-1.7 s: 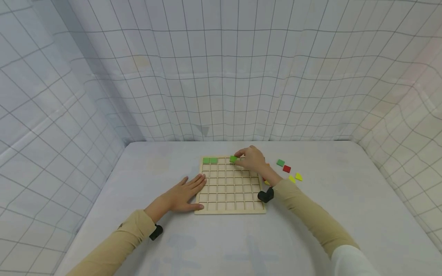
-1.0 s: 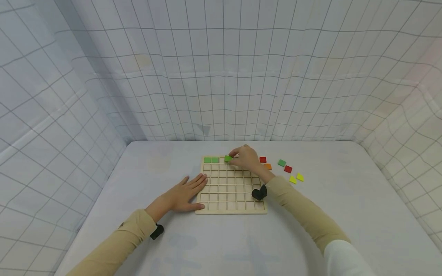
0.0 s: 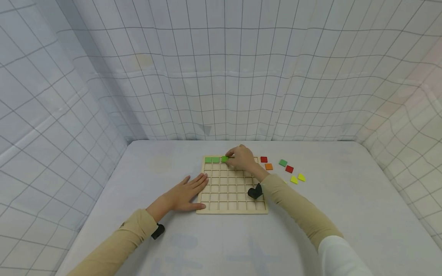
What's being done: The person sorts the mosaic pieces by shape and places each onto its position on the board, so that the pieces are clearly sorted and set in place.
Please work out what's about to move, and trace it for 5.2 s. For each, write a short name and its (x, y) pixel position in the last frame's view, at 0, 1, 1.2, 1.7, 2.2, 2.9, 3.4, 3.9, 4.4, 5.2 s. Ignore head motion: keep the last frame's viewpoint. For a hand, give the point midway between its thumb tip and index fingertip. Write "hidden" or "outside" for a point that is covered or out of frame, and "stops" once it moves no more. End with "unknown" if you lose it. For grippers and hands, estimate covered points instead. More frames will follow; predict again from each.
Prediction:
right hand: (219, 159) (218, 159) (219, 159) (226, 157) (236, 154) (250, 152) (256, 155) (258, 158) stops

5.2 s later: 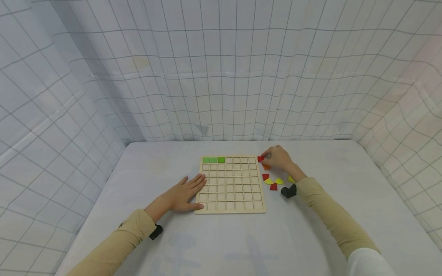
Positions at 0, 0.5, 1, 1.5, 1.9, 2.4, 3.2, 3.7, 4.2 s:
red square tile: (261, 159) (261, 157) (261, 156) (260, 154) (255, 154) (248, 155) (237, 156) (233, 157) (230, 159)
right hand: (254, 159) (255, 158) (255, 157) (253, 155) (248, 156) (241, 156) (231, 157) (226, 158) (223, 158)

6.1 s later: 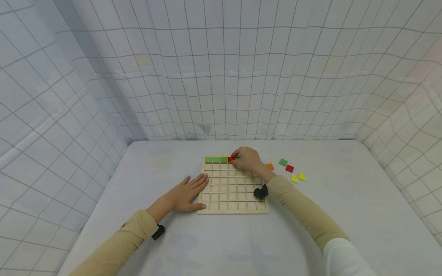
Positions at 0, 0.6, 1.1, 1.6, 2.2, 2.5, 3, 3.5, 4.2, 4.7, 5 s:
right hand: (225, 159) (227, 159) (237, 158) (250, 159) (259, 164) (261, 165) (261, 167) (263, 168) (265, 169) (264, 168) (261, 165)

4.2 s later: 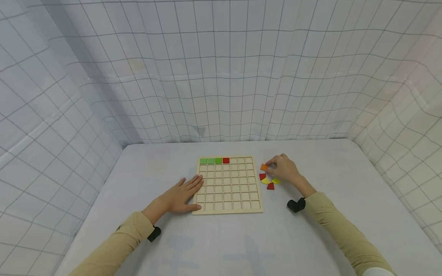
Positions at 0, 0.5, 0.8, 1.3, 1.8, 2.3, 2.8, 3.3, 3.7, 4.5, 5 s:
orange square tile: (264, 167) (263, 166) (261, 164) (255, 161) (246, 159) (239, 158) (235, 158) stops
right hand: (259, 169) (258, 167) (255, 165) (248, 162) (240, 159) (232, 159) (230, 158) (228, 160) (228, 159) (231, 160) (240, 158)

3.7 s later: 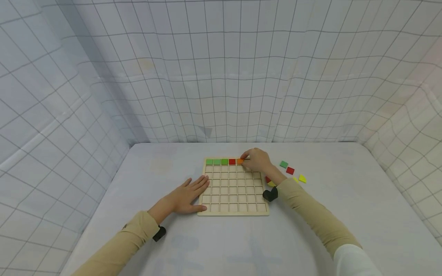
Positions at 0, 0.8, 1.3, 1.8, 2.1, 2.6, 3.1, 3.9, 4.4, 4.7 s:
right hand: (234, 161) (237, 161) (246, 160) (257, 161) (264, 162) (275, 164) (283, 167) (285, 170) stops

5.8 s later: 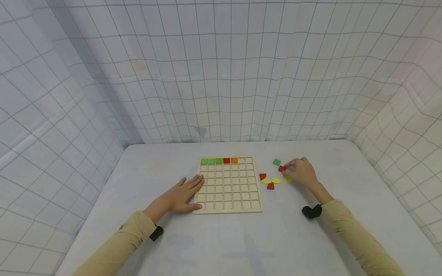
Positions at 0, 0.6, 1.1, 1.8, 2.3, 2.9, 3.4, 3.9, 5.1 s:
red square tile: (282, 169) (274, 167) (265, 164) (253, 160) (247, 158) (242, 158) stops
right hand: (277, 170) (269, 168) (259, 166) (248, 161) (241, 159) (236, 158) (236, 159) (236, 159) (250, 157)

